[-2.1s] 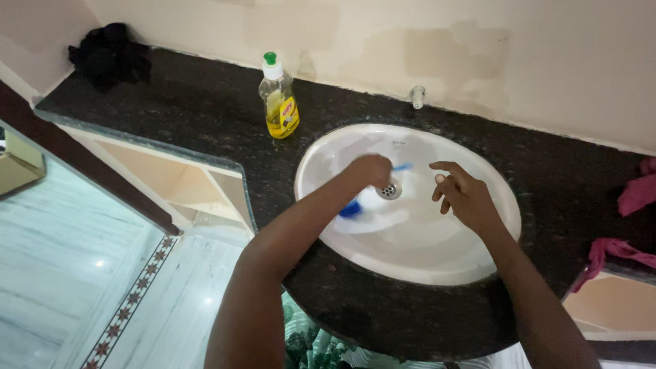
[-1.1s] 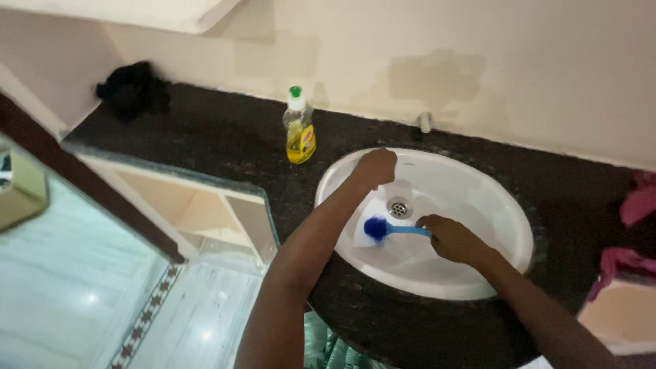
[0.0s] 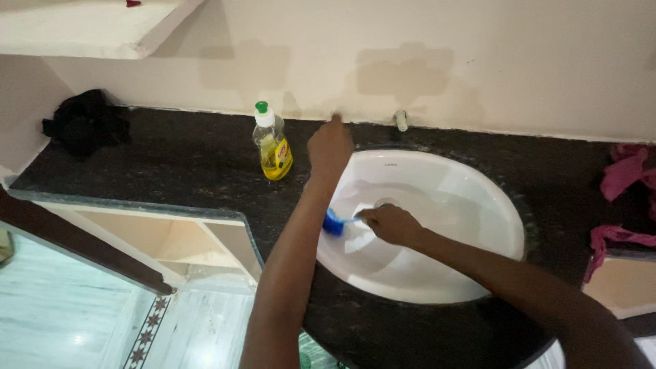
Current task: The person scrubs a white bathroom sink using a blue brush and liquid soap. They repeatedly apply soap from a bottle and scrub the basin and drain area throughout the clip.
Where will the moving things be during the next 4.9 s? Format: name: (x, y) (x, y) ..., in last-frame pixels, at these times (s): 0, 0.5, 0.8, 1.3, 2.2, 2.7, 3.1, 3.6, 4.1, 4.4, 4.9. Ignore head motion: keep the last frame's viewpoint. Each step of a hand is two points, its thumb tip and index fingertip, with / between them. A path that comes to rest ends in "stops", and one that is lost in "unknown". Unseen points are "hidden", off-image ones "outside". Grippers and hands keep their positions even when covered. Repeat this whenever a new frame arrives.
blue scrub brush: (341, 221) (452, 198) (477, 186) (494, 181) (467, 207) (403, 193) (432, 244) (425, 222) (356, 248) (488, 217) (446, 160)
yellow dish soap bottle with green cap: (272, 147) (272, 147) (298, 141) (397, 233) (373, 190) (316, 146) (294, 145) (292, 142) stops
left hand: (346, 130)/(340, 127) (295, 119)/(228, 92) (321, 132)/(296, 99) (436, 245)/(465, 233) (397, 190)/(385, 154) (330, 149)/(310, 126) (308, 142)/(278, 121) (312, 148)/(282, 133) stops
right hand: (370, 222)/(362, 220) (472, 210)/(468, 196) (496, 202)/(494, 189) (513, 201)/(509, 188) (483, 217)/(477, 200) (420, 197)/(420, 198) (443, 244)/(438, 239) (448, 229)/(435, 221) (387, 251)/(378, 247) (526, 231)/(509, 216) (464, 173)/(474, 173)

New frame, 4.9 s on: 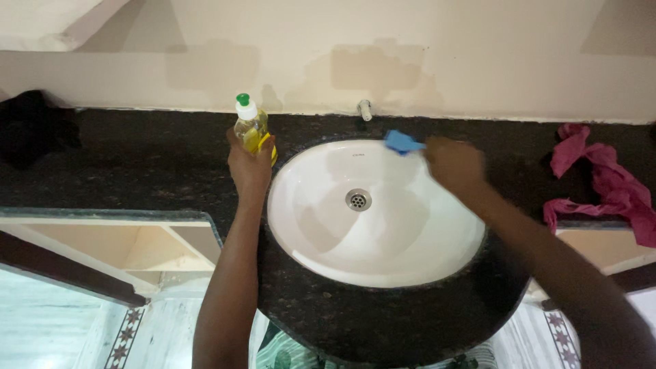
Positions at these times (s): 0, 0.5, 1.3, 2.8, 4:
blue scrub brush: (409, 145) (394, 140) (329, 269) (403, 199) (398, 247)
right hand: (426, 156)/(435, 156) (412, 147)/(416, 146) (369, 259)/(366, 251) (424, 195)/(422, 192) (420, 248)/(413, 234)

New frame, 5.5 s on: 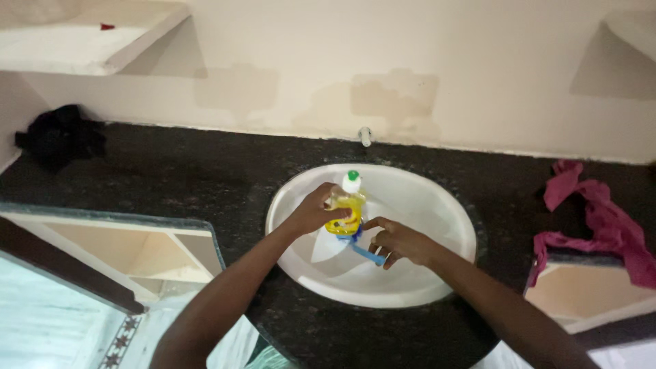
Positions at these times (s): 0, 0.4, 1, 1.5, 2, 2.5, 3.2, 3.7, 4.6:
blue scrub brush: (363, 251) (363, 251) (363, 251) (374, 234) (348, 201) (316, 235) (367, 209) (386, 213) (342, 204)
yellow dish soap bottle with green cap: (346, 208) (370, 218) (417, 185) stops
left hand: (350, 213)/(345, 192) (359, 230)/(360, 199) (381, 255)/(386, 228) (368, 236)/(375, 227) (344, 216)/(343, 213) (340, 230)/(344, 225) (360, 214)/(365, 205) (379, 224)/(386, 217) (330, 211)/(330, 210)
right hand: (374, 240)/(363, 230) (374, 226)/(375, 208) (418, 185)/(425, 172) stops

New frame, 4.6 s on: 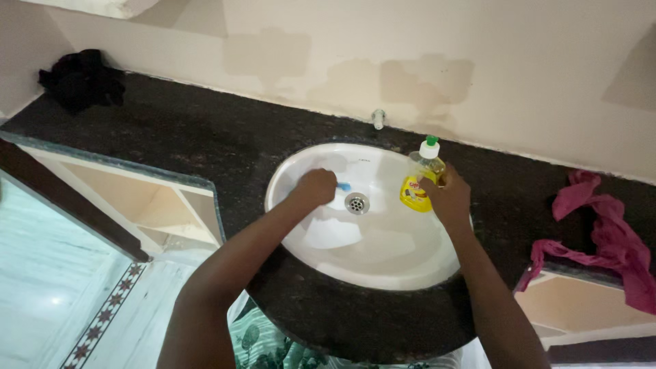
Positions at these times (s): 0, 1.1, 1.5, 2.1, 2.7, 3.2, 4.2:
blue scrub brush: (341, 187) (365, 233) (397, 212) (424, 243) (416, 215) (330, 244) (337, 204)
yellow dish soap bottle with green cap: (422, 178) (425, 176) (438, 170) (440, 170) (442, 171) (444, 172) (499, 172)
left hand: (329, 191)/(329, 190) (371, 240)/(368, 234) (393, 226)/(399, 221) (420, 246)/(427, 240) (413, 229)/(418, 224) (333, 239)/(329, 236) (327, 205)/(325, 202)
right hand: (421, 179)/(432, 170) (425, 177)/(435, 167) (442, 172)/(453, 160) (441, 170)/(452, 162) (444, 171)/(454, 159) (443, 172)/(453, 162) (493, 171)/(514, 166)

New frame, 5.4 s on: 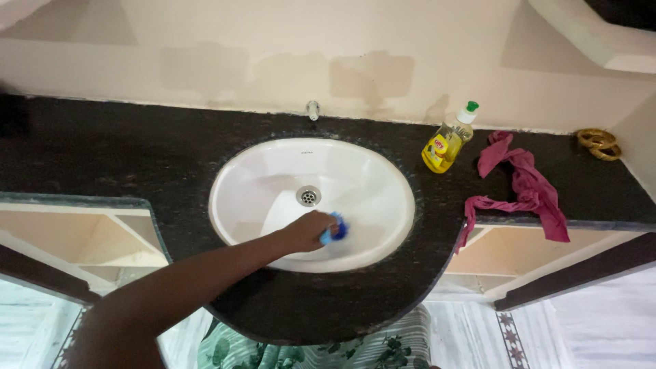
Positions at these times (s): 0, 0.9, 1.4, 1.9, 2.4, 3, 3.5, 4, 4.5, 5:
blue scrub brush: (334, 231) (281, 222) (368, 201) (299, 224) (268, 193) (289, 218) (303, 210) (305, 213) (315, 211) (328, 171)
left hand: (330, 236)/(332, 232) (276, 217)/(276, 213) (359, 200)/(360, 195) (301, 232)/(297, 219) (273, 187)/(273, 184) (290, 216)/(288, 214) (289, 207)/(291, 202) (297, 224)/(291, 212) (263, 161)/(256, 161) (265, 161)/(263, 159)
right hand: (396, 317)/(395, 312) (393, 285)/(391, 271) (382, 224)/(377, 207) (383, 226)/(378, 208) (383, 227)/(376, 210) (382, 225)/(378, 210) (364, 218)/(363, 202) (318, 215)/(305, 198) (333, 216)/(325, 206) (344, 177)/(336, 168)

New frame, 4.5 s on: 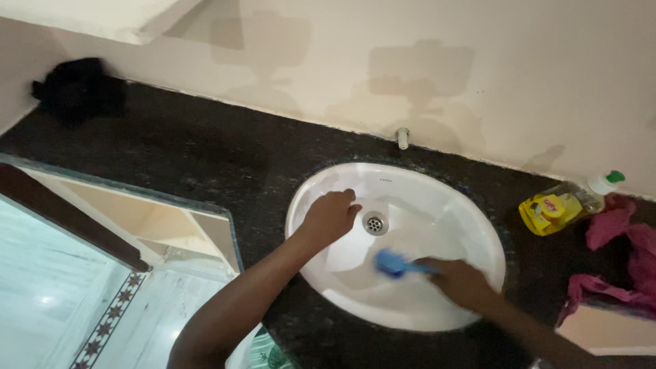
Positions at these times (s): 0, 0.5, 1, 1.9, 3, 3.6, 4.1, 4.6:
blue scrub brush: (403, 266) (412, 215) (456, 238) (345, 238) (450, 192) (491, 308) (506, 309) (494, 300)
yellow dish soap bottle with green cap: (562, 206) (562, 206) (562, 206) (562, 206) (562, 206) (562, 206) (594, 215) (424, 191)
left hand: (358, 207)/(349, 204) (364, 210)/(359, 205) (359, 203)/(355, 201) (342, 188)/(341, 188) (337, 192)/(326, 180) (471, 232)/(472, 181) (599, 222)/(598, 178) (431, 203)/(427, 175)
right hand: (425, 279)/(413, 263) (431, 225)/(422, 213) (443, 270)/(430, 257) (365, 252)/(354, 242) (472, 218)/(461, 205) (513, 363)/(522, 335) (533, 360)/(539, 331) (521, 342)/(523, 314)

